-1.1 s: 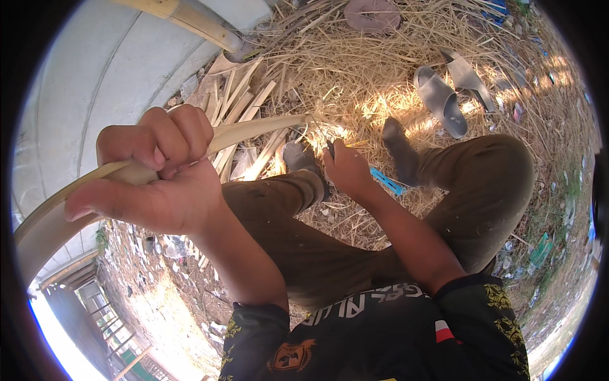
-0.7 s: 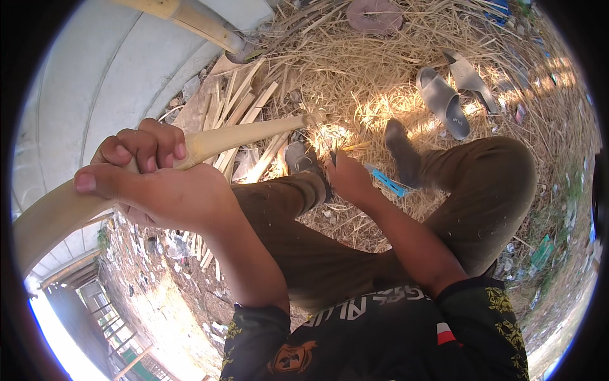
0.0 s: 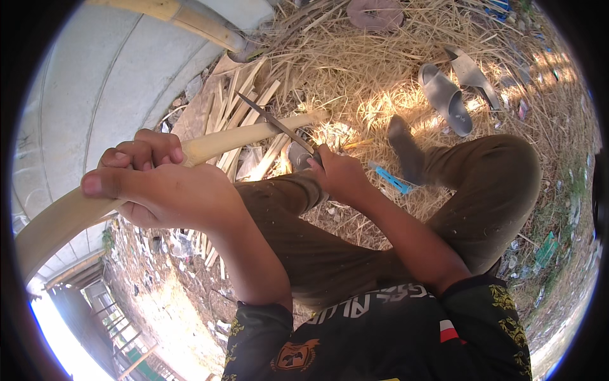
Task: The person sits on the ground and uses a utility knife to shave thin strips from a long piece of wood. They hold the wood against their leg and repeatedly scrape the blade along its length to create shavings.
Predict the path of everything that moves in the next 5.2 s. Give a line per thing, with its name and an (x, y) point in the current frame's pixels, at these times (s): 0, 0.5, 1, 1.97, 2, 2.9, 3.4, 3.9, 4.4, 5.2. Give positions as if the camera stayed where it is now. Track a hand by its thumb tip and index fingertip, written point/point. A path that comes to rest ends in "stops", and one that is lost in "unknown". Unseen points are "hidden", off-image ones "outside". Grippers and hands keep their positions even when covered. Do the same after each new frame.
long bamboo strip: (188, 152) (187, 151) (189, 145) (192, 141) (193, 141) (181, 141) (188, 149) (183, 147) (190, 150) (197, 160)
dark-handled knife: (287, 132) (297, 131) (321, 137) (331, 126) (330, 127) (343, 140) (334, 148) (324, 136) (341, 146) (342, 143)
left hand: (73, 187)/(130, 163) (68, 187)/(128, 161) (78, 244)/(136, 183) (74, 234)/(135, 181) (74, 233)/(135, 180) (69, 183)/(132, 150) (82, 181)/(143, 165) (75, 175)/(140, 164) (81, 231)/(148, 177) (102, 261)/(159, 207)
right hand: (312, 163)/(322, 161) (320, 158)/(331, 157) (323, 152)/(334, 156) (333, 145)/(335, 161) (333, 144)/(333, 163) (336, 149)/(343, 158) (330, 158)/(338, 173) (325, 150)/(333, 163) (338, 151)/(345, 165) (337, 153)/(343, 168)

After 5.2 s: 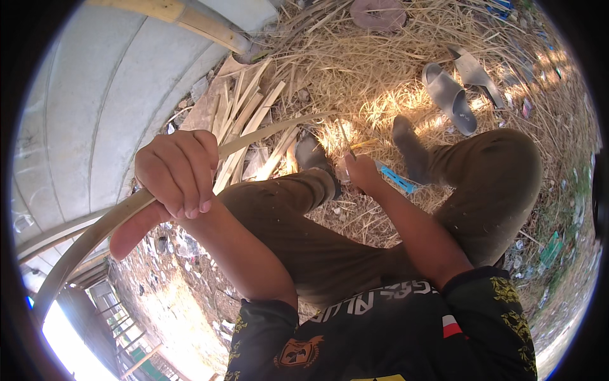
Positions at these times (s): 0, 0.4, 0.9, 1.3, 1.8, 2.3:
long bamboo strip: (205, 159) (206, 161) (223, 189) (217, 176) (210, 178) (195, 163)
dark-handled knife: (347, 143) (346, 146) (332, 143) (313, 158) (338, 147) (316, 133)
left hand: (112, 255)/(169, 204) (131, 269)/(185, 222) (166, 295)/(207, 265) (162, 259)/(185, 244) (165, 236)/(164, 235) (128, 192)/(147, 212)
right hand: (342, 153)/(348, 168) (345, 152)/(352, 169) (330, 146)/(339, 162) (319, 167)/(336, 177) (344, 156)/(338, 179) (326, 154)/(336, 168)

